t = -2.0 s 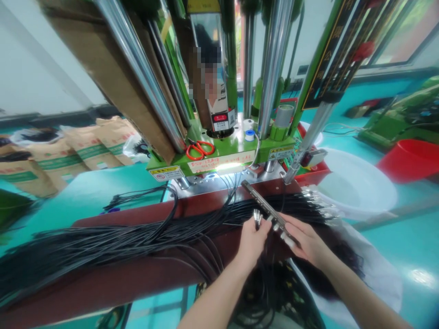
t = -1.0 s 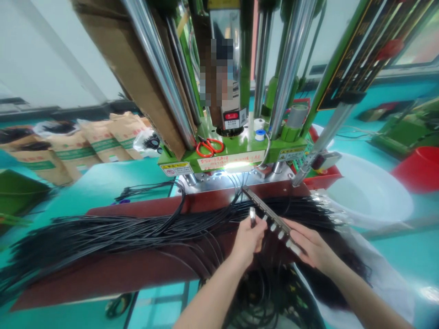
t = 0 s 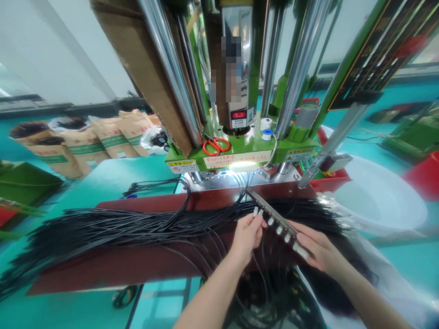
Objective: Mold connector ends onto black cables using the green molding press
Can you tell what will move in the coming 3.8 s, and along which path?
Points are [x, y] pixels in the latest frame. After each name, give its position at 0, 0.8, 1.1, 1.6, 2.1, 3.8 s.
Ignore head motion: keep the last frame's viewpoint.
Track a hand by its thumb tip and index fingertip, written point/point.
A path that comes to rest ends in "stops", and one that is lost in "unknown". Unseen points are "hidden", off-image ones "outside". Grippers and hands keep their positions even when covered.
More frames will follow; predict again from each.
metal connector fixture bar: [276, 217] [274, 219] [274, 219] [273, 220] [275, 221] [257, 191]
bunch of black cables with connectors: [266, 260] [265, 261] [266, 260] [268, 262] [267, 261] [258, 219]
left hand: [262, 213]/[263, 226] [264, 215]/[261, 232] [255, 213]/[257, 231] [260, 216]/[258, 223] [257, 217]/[250, 221] [235, 198]/[238, 198]
right hand: [295, 231]/[284, 222] [295, 235]/[282, 224] [295, 234]/[282, 225] [293, 234]/[281, 224] [292, 233]/[281, 225] [273, 193]/[272, 194]

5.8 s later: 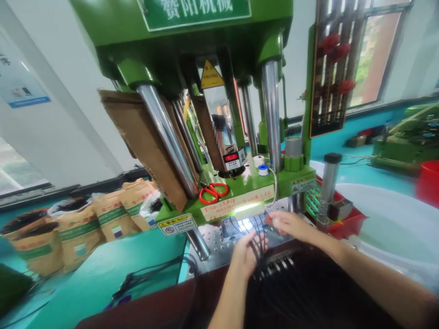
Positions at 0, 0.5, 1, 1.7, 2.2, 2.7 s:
metal connector fixture bar: hidden hidden hidden [252, 219] [269, 241] [267, 245]
bunch of black cables with connectors: [259, 249] [251, 244] [268, 258] outside [64, 305] [144, 276]
left hand: [256, 232]/[258, 232] [253, 228]/[250, 223] [265, 230]/[278, 232] outside [79, 281]/[71, 291] [141, 271]/[136, 273]

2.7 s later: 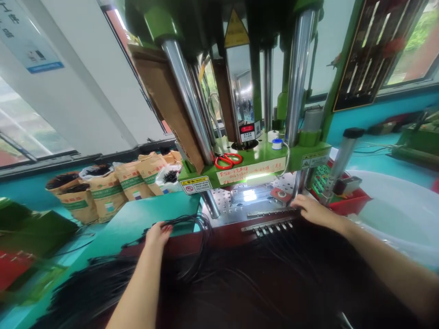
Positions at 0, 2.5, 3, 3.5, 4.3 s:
bunch of black cables with connectors: [281, 254] [270, 224] [269, 221] stops
bunch of black cables with connectors: [168, 224] [177, 219] stops
left hand: [165, 220]/[162, 221] [266, 196]/[269, 199] [245, 195]/[240, 190] [241, 195]/[242, 192] [248, 189]/[250, 187]

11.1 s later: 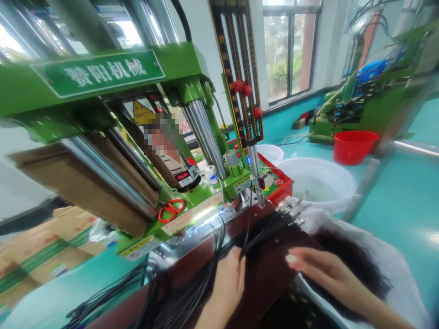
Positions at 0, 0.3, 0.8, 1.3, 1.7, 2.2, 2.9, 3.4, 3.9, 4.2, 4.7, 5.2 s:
bunch of black cables with connectors: [251, 243] [273, 252] [281, 228] [280, 223] [280, 221] [281, 221] [280, 222] [286, 225] [287, 277] [279, 277] [272, 273] [241, 267]
left hand: [239, 259]/[241, 247] [256, 274]/[264, 263] [282, 235]/[285, 243] [278, 225]/[283, 232] [278, 226]/[281, 224] [277, 226]/[280, 222] [278, 228]/[281, 226] [281, 232]/[286, 231] [299, 294]/[303, 288] [279, 257]/[288, 269] [263, 242]/[275, 253] [234, 242]/[240, 249]
right hand: [303, 264]/[290, 246] [283, 227]/[271, 220] [288, 227]/[281, 217] [298, 213]/[299, 215] [300, 209]/[298, 207] [302, 208]/[305, 211] [302, 209]/[289, 215] [306, 205]/[300, 218] [280, 267]/[272, 276] [255, 239]/[242, 234] [245, 258]/[231, 259] [245, 214]/[238, 214]

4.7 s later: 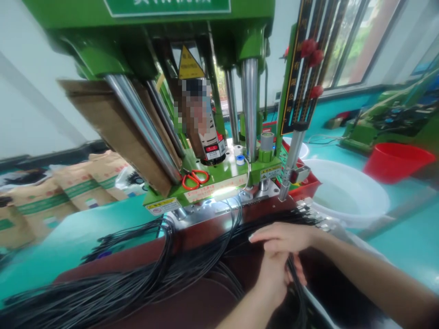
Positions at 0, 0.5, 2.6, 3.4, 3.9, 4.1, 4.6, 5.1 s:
bunch of black cables with connectors: [291, 270] [257, 253] [279, 281] [274, 283] [268, 284] [273, 286] [274, 286] [270, 287]
left hand: [288, 238]/[295, 251] [255, 229]/[258, 236] [280, 249]/[278, 257] [277, 239]/[272, 250] [254, 232]/[263, 242] [264, 235]/[269, 253] [268, 237]/[269, 260] [249, 236]/[260, 243]
right hand: [266, 247]/[250, 243] [264, 203]/[256, 202] unknown

